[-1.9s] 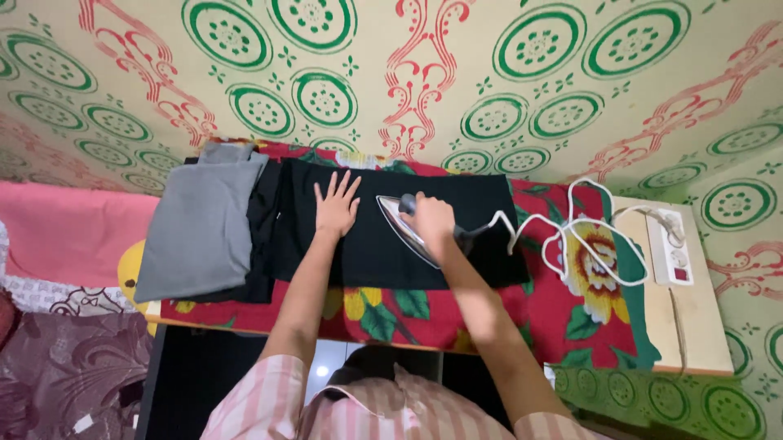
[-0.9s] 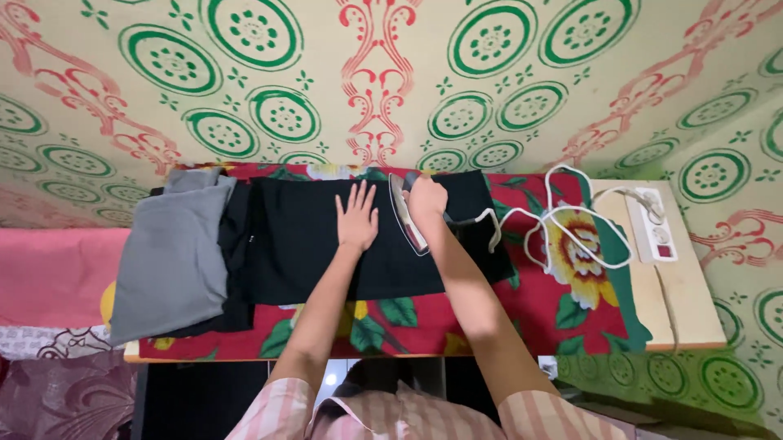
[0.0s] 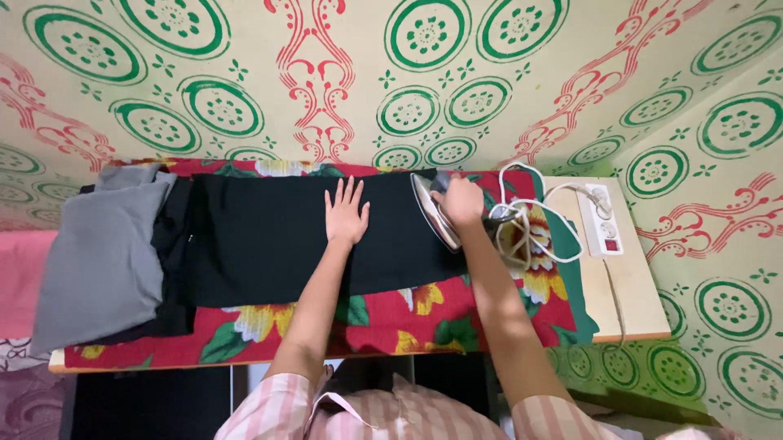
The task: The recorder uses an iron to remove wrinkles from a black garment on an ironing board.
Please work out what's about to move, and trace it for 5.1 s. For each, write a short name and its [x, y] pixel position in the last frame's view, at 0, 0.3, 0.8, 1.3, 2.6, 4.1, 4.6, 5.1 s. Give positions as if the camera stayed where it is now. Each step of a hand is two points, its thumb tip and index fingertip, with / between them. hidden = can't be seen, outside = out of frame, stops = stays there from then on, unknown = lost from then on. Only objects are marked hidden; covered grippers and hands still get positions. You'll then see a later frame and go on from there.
grey corded iron: [443, 210] [428, 224] [364, 229] [341, 207] [311, 195] [348, 262] [414, 242] [458, 232]
left hand: [368, 204]/[360, 179] [347, 208]/[336, 185] [305, 215]/[294, 191] [288, 206]/[276, 181] [255, 200]/[247, 170] [277, 240]/[263, 216] [343, 229]/[331, 204] [370, 218]/[361, 192]
right hand: [431, 195]/[455, 185] [413, 217]/[433, 201] [344, 226]/[362, 207] [320, 204]/[338, 181] [295, 194]/[305, 171] [332, 269]/[340, 246] [398, 230]/[418, 217] [446, 215]/[470, 207]

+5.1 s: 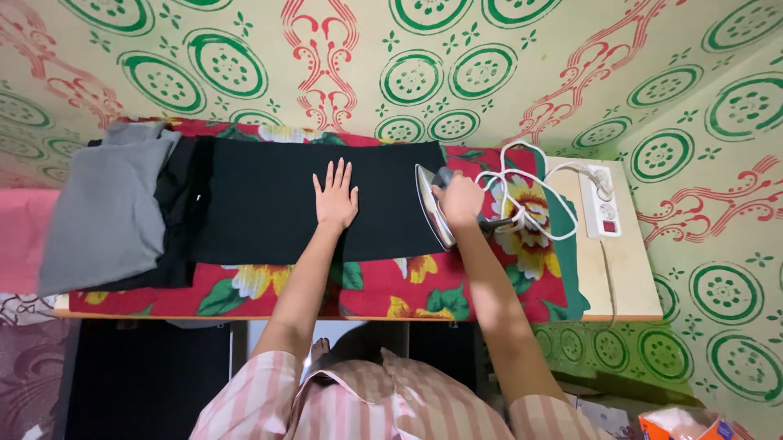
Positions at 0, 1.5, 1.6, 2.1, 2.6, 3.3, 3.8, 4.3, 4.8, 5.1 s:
grey corded iron: [443, 205] [419, 153] [425, 151] [360, 162] [413, 151] [492, 168] [505, 168] stops
black garment: [321, 202] [321, 202] [321, 202] [321, 202] [321, 202] [321, 202] [341, 189] [364, 181] [407, 195] [398, 202]
left hand: [356, 188]/[348, 161] [343, 166]/[338, 142] [335, 166]/[328, 143] [300, 178]/[288, 153] [353, 177]/[343, 148] [359, 182]/[343, 151] [355, 188]/[339, 158] [381, 187]/[367, 156] [397, 198]/[388, 167] [384, 197]/[374, 167]
right hand: [432, 188]/[456, 181] [405, 158]/[426, 152] [418, 153]/[439, 150] [358, 168]/[380, 157] [403, 152]/[427, 142] [483, 164]/[509, 147] [431, 175]/[454, 169] [474, 157]/[490, 145] [527, 180]/[519, 170] [502, 181]/[517, 164]

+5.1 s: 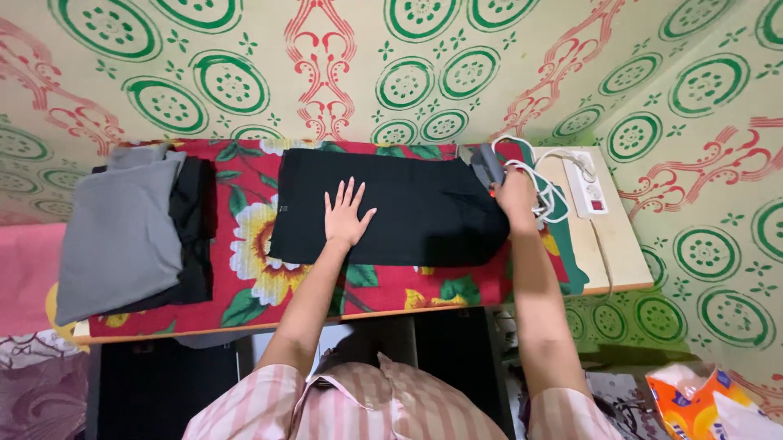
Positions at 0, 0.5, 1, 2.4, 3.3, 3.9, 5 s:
grey corded iron: [489, 174] [486, 158] [347, 203] [286, 203] [295, 204] [299, 217] [307, 205]
left hand: [375, 209]/[363, 181] [329, 198]/[310, 173] [301, 204]/[280, 182] [250, 216]/[236, 195] [288, 229]/[248, 206] [296, 217]/[258, 192] [279, 204]/[265, 186]
right hand: [491, 185]/[504, 167] [506, 171]/[515, 147] [384, 201]/[381, 181] [289, 205]/[313, 188] [299, 191]/[325, 184] [317, 199]/[344, 193] [311, 202]/[336, 191]

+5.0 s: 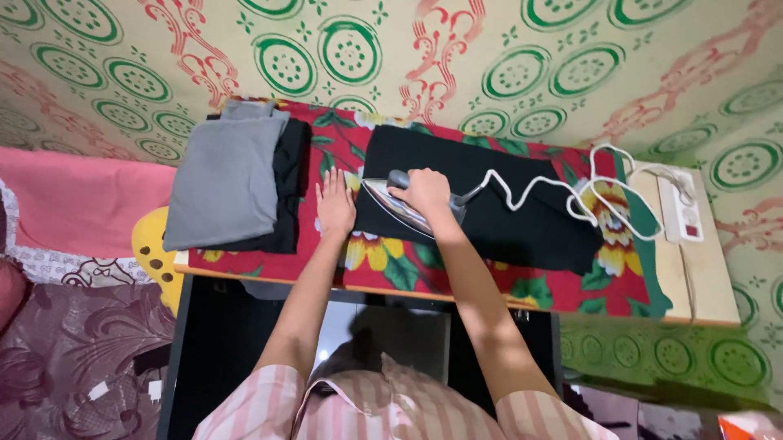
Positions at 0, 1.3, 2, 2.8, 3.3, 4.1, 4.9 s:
grey corded iron: [407, 200] [469, 199] [471, 176] [405, 183] [393, 152] [391, 185] [395, 207]
left hand: [350, 189]/[339, 168] [411, 182]/[405, 155] [409, 182]/[403, 155] [359, 192]/[345, 166] [357, 186]/[342, 160] [335, 196]/[318, 171] [337, 201]/[328, 176]
right hand: [387, 193]/[412, 185] [458, 179]/[484, 182] [459, 159]/[486, 162] [387, 170]/[413, 163] [374, 138]/[399, 132] [371, 177]/[395, 167] [376, 198]/[400, 189]

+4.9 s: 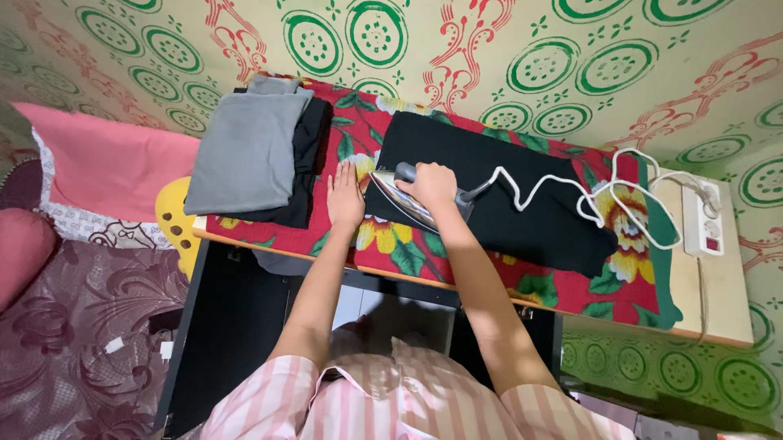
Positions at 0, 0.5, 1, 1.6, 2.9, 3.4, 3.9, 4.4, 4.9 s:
grey corded iron: [412, 194] [406, 208] [401, 209] [397, 201] [493, 198] [465, 185] [498, 185] [561, 207] [575, 207]
black garment: [487, 196] [487, 196] [487, 196] [487, 196] [484, 212] [458, 189] [432, 184] [426, 190] [426, 190]
left hand: [357, 185]/[350, 160] [355, 187]/[353, 166] [353, 188]/[351, 170] [340, 196]/[342, 181] [390, 168]/[391, 144] [354, 129]/[357, 102] [417, 150]/[412, 119] [476, 191]/[476, 163] [501, 193]/[499, 167]
right hand: [394, 183]/[419, 177] [390, 194]/[416, 190] [382, 201]/[409, 195] [378, 186]/[405, 181] [481, 174]/[507, 183] [454, 162]/[477, 170] [488, 163]/[513, 171] [553, 189]/[575, 203] [568, 188]/[590, 200]

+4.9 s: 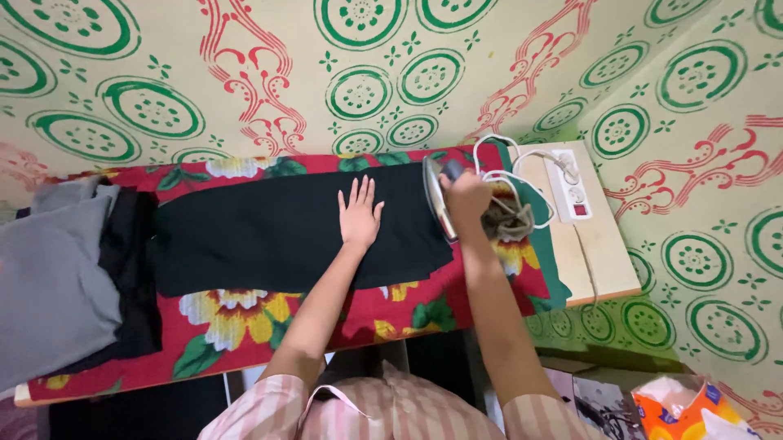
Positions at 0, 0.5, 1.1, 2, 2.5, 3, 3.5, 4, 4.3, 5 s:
grey corded iron: [448, 196] [457, 193] [469, 197] stops
black garment: [306, 232] [278, 234] [266, 229] [300, 230] [299, 231] [301, 222] [282, 213] [297, 216] [285, 193] [292, 211]
left hand: [382, 202]/[371, 178] [315, 198]/[319, 187] [347, 255]/[322, 218] [216, 201]/[222, 209] [253, 194]/[259, 191] [210, 185]/[222, 186] [76, 209]/[50, 211] [271, 212]/[256, 179] [149, 176]/[150, 160] [207, 195]/[181, 172]
right hand: [439, 177]/[462, 181] [446, 175]/[474, 171] [343, 229]/[356, 217] [413, 167]/[422, 160] [302, 200]/[310, 196] [352, 168]/[355, 171] [442, 150]/[454, 145] [346, 192]/[347, 173] [423, 144]/[421, 135] [369, 180]/[378, 150]

